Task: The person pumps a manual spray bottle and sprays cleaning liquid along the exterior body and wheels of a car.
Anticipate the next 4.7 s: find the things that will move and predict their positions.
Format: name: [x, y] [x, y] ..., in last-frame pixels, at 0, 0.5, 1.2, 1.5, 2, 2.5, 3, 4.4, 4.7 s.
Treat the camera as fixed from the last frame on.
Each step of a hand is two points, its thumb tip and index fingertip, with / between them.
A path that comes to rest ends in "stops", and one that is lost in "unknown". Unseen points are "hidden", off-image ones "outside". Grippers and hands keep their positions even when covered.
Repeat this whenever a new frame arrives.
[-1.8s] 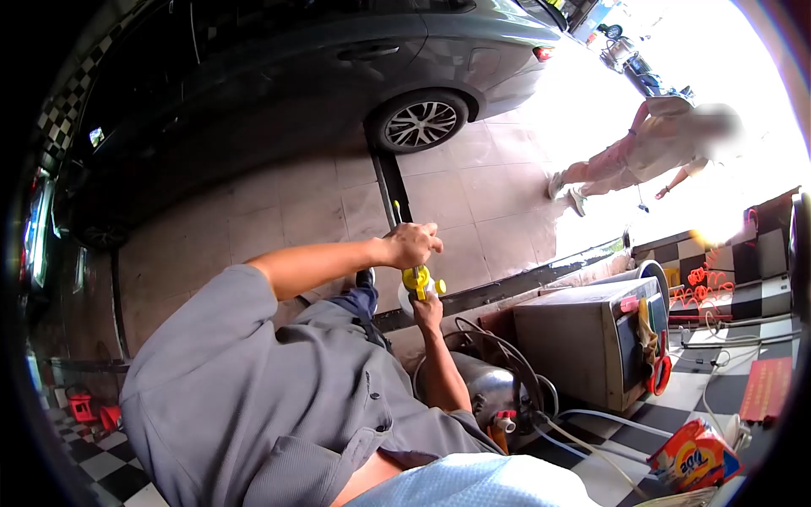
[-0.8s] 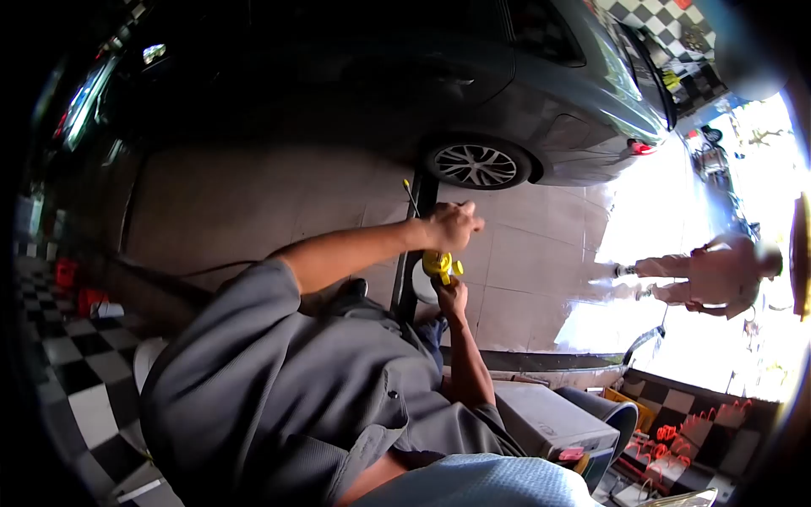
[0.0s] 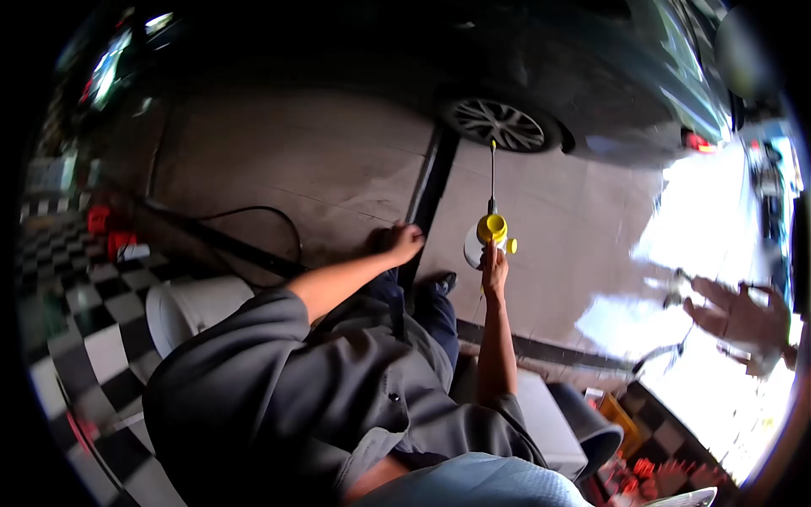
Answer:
white and yellow pump spray bottle: [488, 238] [488, 222] [512, 222] [514, 228] [472, 199] [512, 228] [478, 216] [467, 201] [502, 207]
left hand: [420, 239]/[415, 235] [385, 274]/[373, 263] [385, 278]/[377, 269] [384, 280]/[376, 271] [381, 284]/[374, 275] stops
right hand: [495, 241]/[484, 253] [494, 236]/[487, 241] [518, 237]/[510, 238] [518, 230]/[511, 236] [468, 211]/[468, 218] [511, 236]/[504, 239] [475, 221]/[476, 230] [468, 211]/[464, 218] [504, 218]/[497, 221]

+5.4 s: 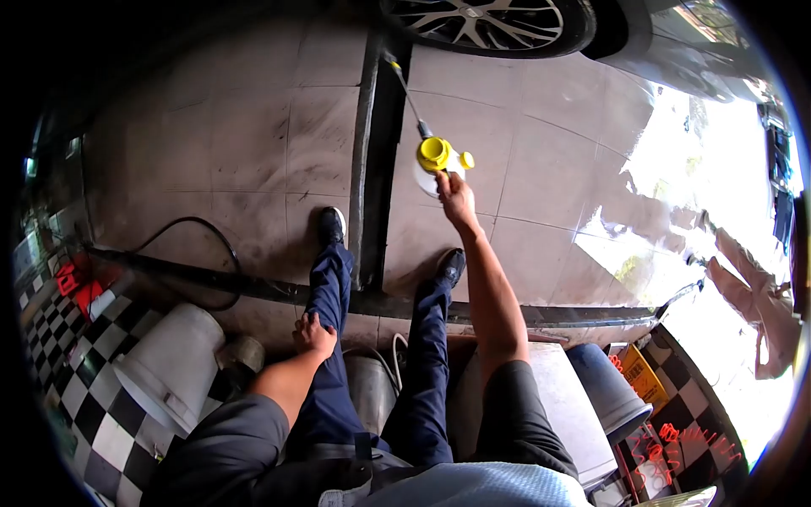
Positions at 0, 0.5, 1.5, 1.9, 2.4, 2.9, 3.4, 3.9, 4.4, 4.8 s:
white and yellow pump spray bottle: [437, 162] [509, 200] [379, 166] [343, 134] [504, 197] [617, 256] [701, 250] [648, 200] [674, 210] [718, 220]
left hand: [327, 327]/[314, 314] [323, 323]/[309, 310] [322, 327]/[310, 313] [315, 324]/[302, 310] [315, 316]/[303, 304] [403, 324]/[385, 316] [522, 288]/[504, 287] [558, 264]/[541, 271] [611, 282]/[590, 288] [662, 273]/[645, 276]
right hand: [440, 176]/[443, 185] [512, 208]/[501, 218] [390, 204]/[384, 210] [342, 142]/[350, 156] [503, 212]/[490, 222] [618, 261]/[610, 272] [702, 265]/[694, 270] [650, 207]/[642, 217] [676, 220]/[668, 224] [717, 231]/[711, 235]

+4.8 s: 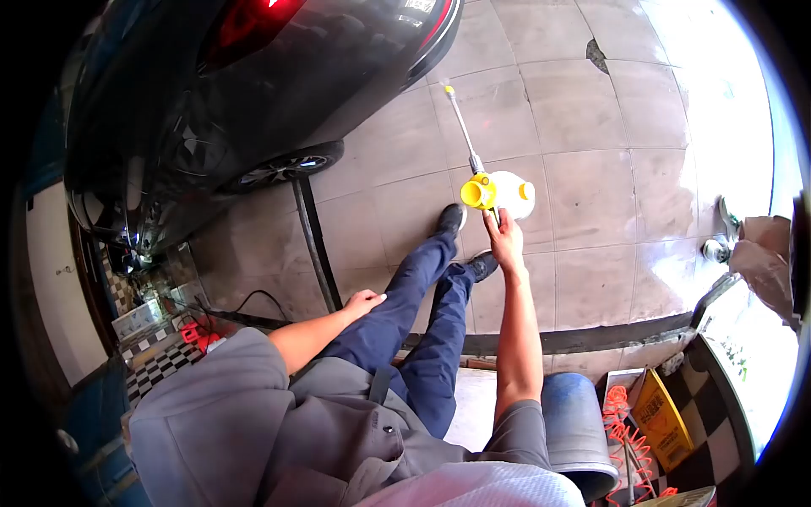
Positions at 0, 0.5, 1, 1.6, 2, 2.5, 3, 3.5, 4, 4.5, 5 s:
white and yellow pump spray bottle: [495, 194] [517, 169] [567, 100] [615, 25] [594, 15] outside outside outside hidden hidden hidden
left hand: [385, 296]/[379, 301] [443, 253]/[436, 263] [470, 226]/[469, 246] [584, 155]/[573, 182] [603, 99]/[607, 128] [606, 60]/[615, 83] outside outside outside unknown
right hand: [487, 213]/[496, 222] [511, 186]/[522, 193] [566, 112]/[570, 123] [619, 32]/[626, 47] [603, 19]/[606, 27] outside outside outside unknown

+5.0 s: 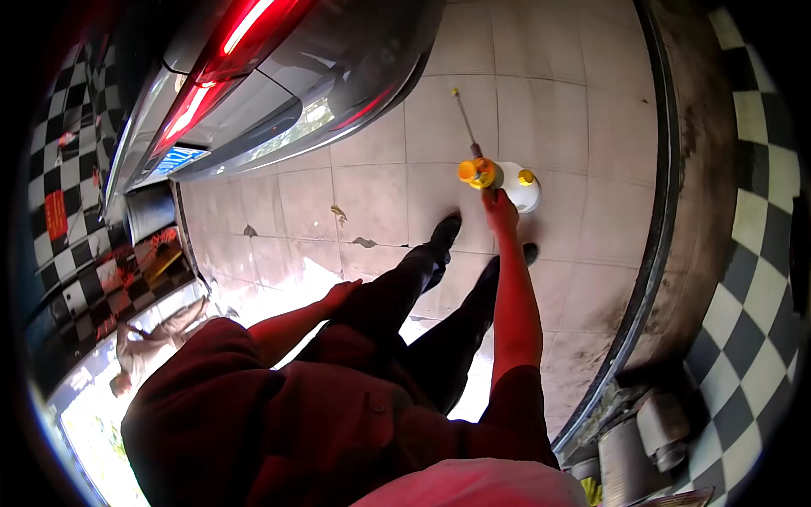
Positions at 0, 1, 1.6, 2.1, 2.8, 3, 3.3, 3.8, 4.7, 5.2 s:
white and yellow pump spray bottle: [499, 181] [573, 52] [618, 30] [660, 30] [602, 45] [567, 22] [553, 32] [573, 18] hidden hidden
left hand: [358, 282]/[362, 292] [562, 154]/[554, 160] [619, 28]/[612, 28] [668, 11]/[660, 1] [654, 118]/[637, 118] [665, 150]/[651, 151] [674, 152]/[662, 153] [674, 140]/[665, 144] [631, 2]/[630, 20] outside/[623, 4]
right hand: [484, 190]/[491, 198] [578, 55]/[584, 65] [629, 46]/[629, 52] [662, 63]/[659, 65] [612, 43]/[620, 56] [575, 24]/[582, 36] [560, 38]/[563, 46] [583, 20]/[585, 31] unknown

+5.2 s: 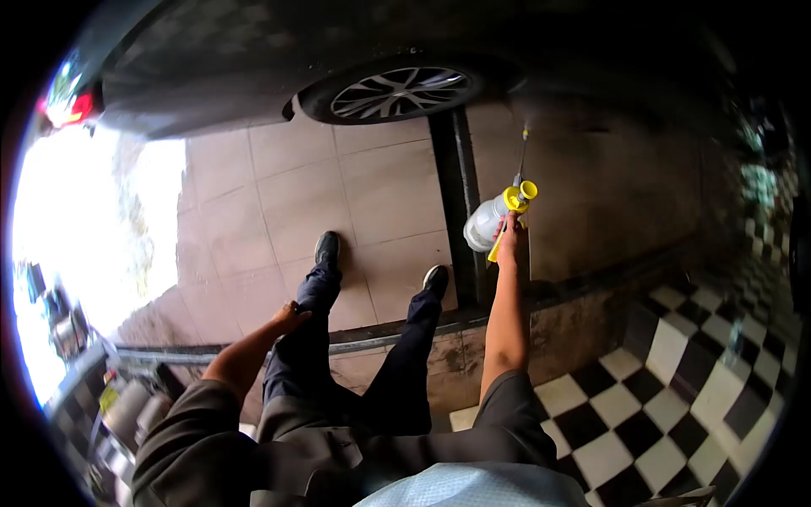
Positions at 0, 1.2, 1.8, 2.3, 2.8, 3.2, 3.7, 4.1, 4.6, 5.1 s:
white and yellow pump spray bottle: [498, 214] [433, 313] [484, 225] [428, 227] [436, 235] [412, 232] [378, 236] [436, 219] [442, 212] [427, 233]
left hand: [310, 314]/[296, 308] [450, 316]/[454, 306] [378, 365]/[362, 356] [380, 362]/[366, 354] [378, 365]/[367, 358] [378, 366]/[366, 360] [379, 366]/[367, 360] [381, 366]/[368, 359] [374, 369]/[362, 362] [374, 363]/[361, 357]
right hand: [514, 209]/[501, 220] [444, 321]/[445, 322] [496, 235]/[488, 240] [432, 232]/[435, 239] [444, 238]/[438, 242] [430, 243]/[423, 245] [386, 239]/[385, 247] [453, 232]/[443, 235] [438, 212]/[444, 220] [434, 235]/[429, 244]

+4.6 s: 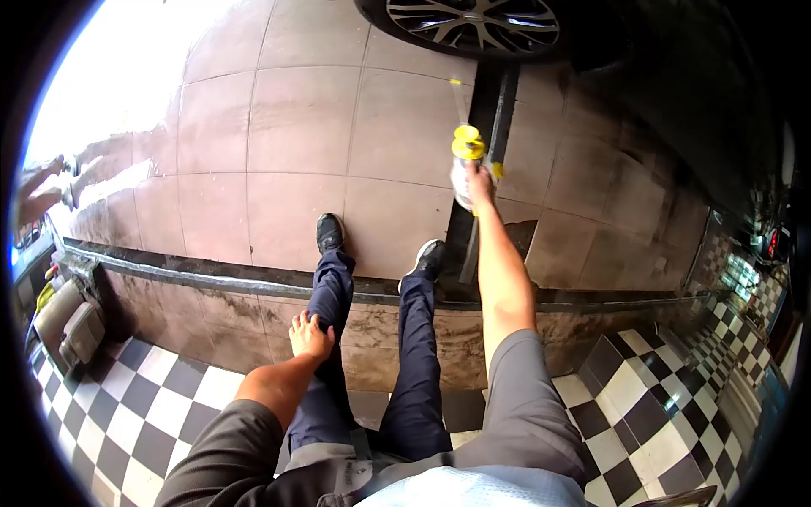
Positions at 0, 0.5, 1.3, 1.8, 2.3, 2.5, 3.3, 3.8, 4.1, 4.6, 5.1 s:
white and yellow pump spray bottle: [470, 161] [458, 173] [477, 167] [522, 212] [636, 257] [660, 277] [680, 281] [696, 257] [695, 241] [694, 259] [719, 270]
left hand: [330, 330]/[316, 317] [332, 323]/[317, 310] [319, 310]/[305, 307] [297, 329]/[289, 329] [634, 280]/[630, 255] [678, 290]/[680, 274] [688, 286]/[695, 272] [624, 300]/[603, 287] [628, 307]/[603, 287] [633, 311]/[612, 295] [636, 326]/[623, 314]
right hand: [468, 159]/[468, 173] [467, 178]/[454, 188] [501, 181]/[482, 184] [537, 218]/[525, 226] [637, 261]/[623, 262] [643, 288]/[631, 286] [669, 290]/[661, 291] [696, 259]/[690, 263] [696, 258]/[689, 258] [696, 271]/[688, 273] [718, 275]/[714, 278]

